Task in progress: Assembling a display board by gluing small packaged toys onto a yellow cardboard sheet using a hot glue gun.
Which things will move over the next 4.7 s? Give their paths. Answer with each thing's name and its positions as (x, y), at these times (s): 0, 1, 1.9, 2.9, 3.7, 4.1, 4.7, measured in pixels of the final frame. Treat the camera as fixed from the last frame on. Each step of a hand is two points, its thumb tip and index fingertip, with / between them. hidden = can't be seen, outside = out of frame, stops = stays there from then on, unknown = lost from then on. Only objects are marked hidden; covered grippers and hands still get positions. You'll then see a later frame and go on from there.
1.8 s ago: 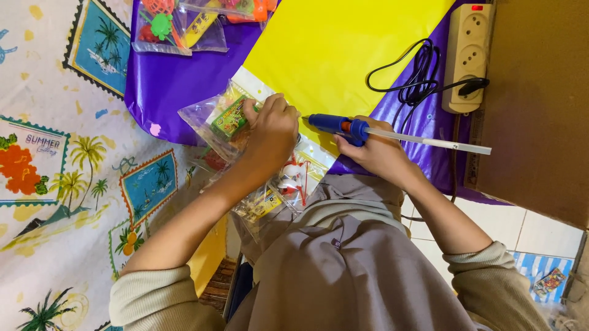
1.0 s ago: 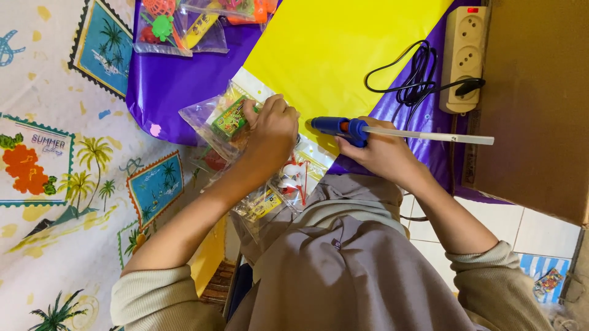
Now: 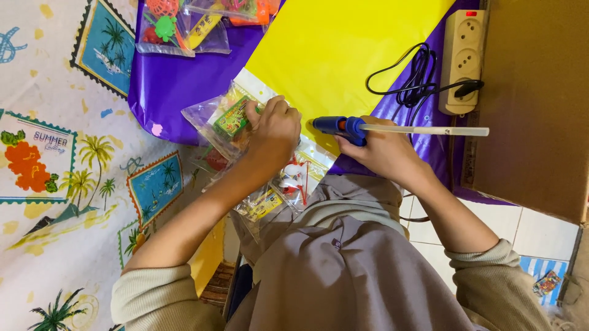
blue hot glue gun: (342, 128) (358, 103) (358, 102) (365, 127) (343, 130) stops
left hand: (301, 112)/(294, 113) (313, 142)/(300, 120) (303, 132)/(304, 115) (307, 119)/(306, 116) (302, 110)/(300, 115) stops
right hand: (335, 142)/(359, 142) (354, 116)/(360, 138) (354, 118)/(363, 142) (365, 143)/(369, 141) (338, 139)/(349, 134) stops

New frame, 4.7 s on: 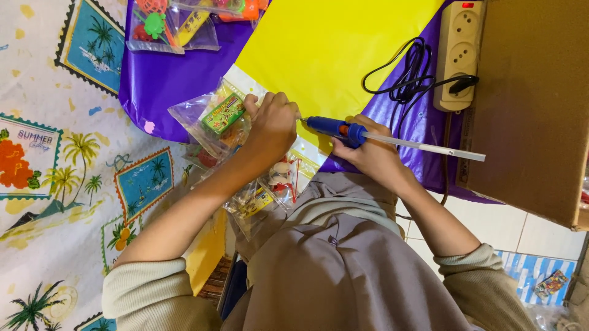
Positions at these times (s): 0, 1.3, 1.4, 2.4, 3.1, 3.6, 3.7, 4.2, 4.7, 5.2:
blue hot glue gun: (338, 130) (337, 130) (337, 130) (337, 131) (338, 132) (387, 115) (389, 116) (369, 107) (344, 106) (354, 111)
clear toy packet with purple car and blue box: hidden hidden hidden hidden (235, 153) (240, 164) (241, 165) (240, 168) (231, 167) (249, 163)
left hand: (302, 110)/(296, 116) (300, 109)/(296, 117) (299, 109)/(296, 116) (304, 113)/(295, 121) (305, 114)/(297, 120) (300, 138)/(302, 124) (299, 143)/(303, 122) (306, 138)/(306, 123) (290, 123)/(291, 113) (289, 110)/(276, 107)
right hand: (332, 139)/(345, 131) (330, 140)/(344, 130) (330, 141)/(343, 130) (327, 141)/(344, 134) (327, 145)/(342, 135) (373, 132)/(390, 129) (373, 133)/(391, 133) (364, 128)/(369, 110) (376, 113)/(354, 94) (340, 135)/(312, 124)

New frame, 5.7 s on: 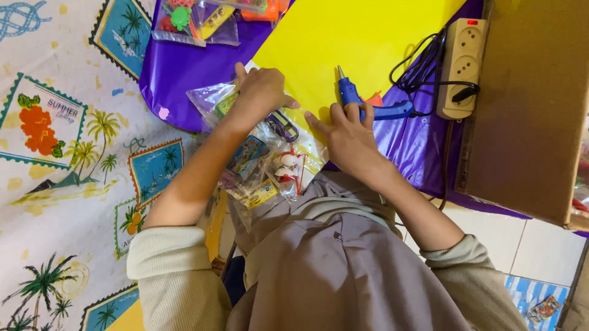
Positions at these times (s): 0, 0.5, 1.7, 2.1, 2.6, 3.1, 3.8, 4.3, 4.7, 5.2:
left hand: (296, 104)/(278, 97) (287, 96)/(265, 84) (189, 135)/(196, 158) (231, 180)/(242, 184) (213, 168)/(225, 181) (199, 157)/(211, 164) (197, 152)/(202, 147) (327, 211)/(325, 210) (388, 270)/(386, 267) (428, 262)/(427, 247)
right hand: (330, 132)/(310, 121) (329, 140)/(310, 115) (310, 114)/(293, 106) (307, 117)/(294, 108) (300, 111)/(300, 113) (307, 115)/(296, 115) (319, 126)/(306, 125) (326, 154)/(313, 154) (360, 187)/(335, 175) (477, 223)/(488, 223)

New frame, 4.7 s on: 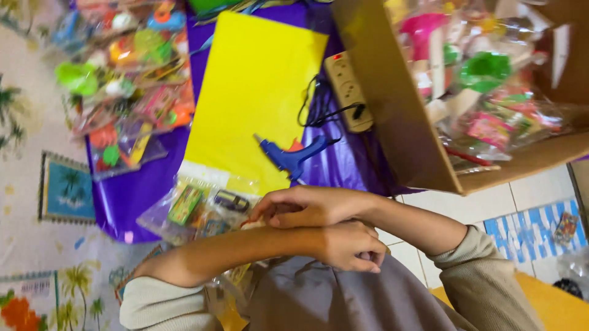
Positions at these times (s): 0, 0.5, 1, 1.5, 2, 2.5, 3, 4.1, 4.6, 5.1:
blue hot glue gun: (287, 159) (287, 159) (287, 159) (287, 159) (287, 159) (287, 159) (287, 159) (287, 159) (287, 159) (272, 167)
red toy packet with white header card: hidden hidden hidden (406, 27) (422, 28) (437, 37) (398, 89) (231, 249) (184, 260) (180, 253)
left hand: (371, 268)/(371, 267) (387, 244)/(384, 231) (400, 141)/(403, 118) (389, 140)/(385, 131) (396, 136)/(398, 127) (393, 133)/(395, 126) (371, 120)/(339, 49) (211, 228)/(214, 217) (149, 232)/(152, 228) (150, 221)/(146, 218)
right hand: (276, 223)/(255, 225) (369, 200)/(374, 196) (457, 43)/(452, 47) (424, 56)/(414, 48) (426, 51)/outside (434, 50)/(455, 41) (412, 102)/(415, 81) (263, 217)/(254, 217) (309, 162)/(285, 153) (291, 159)/(273, 153)

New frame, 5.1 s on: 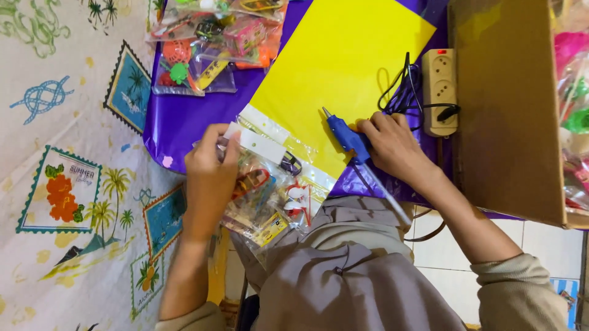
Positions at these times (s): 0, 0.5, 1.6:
blue hot glue gun: (350, 140) (355, 154) (344, 152)
red toy packet with white header card: (249, 181) (253, 206) (254, 212)
left hand: (238, 137)/(236, 132) (234, 169)/(230, 164) (229, 178)/(230, 174)
right hand: (370, 142)/(359, 128) (355, 166)/(360, 158) (344, 161)/(353, 155)

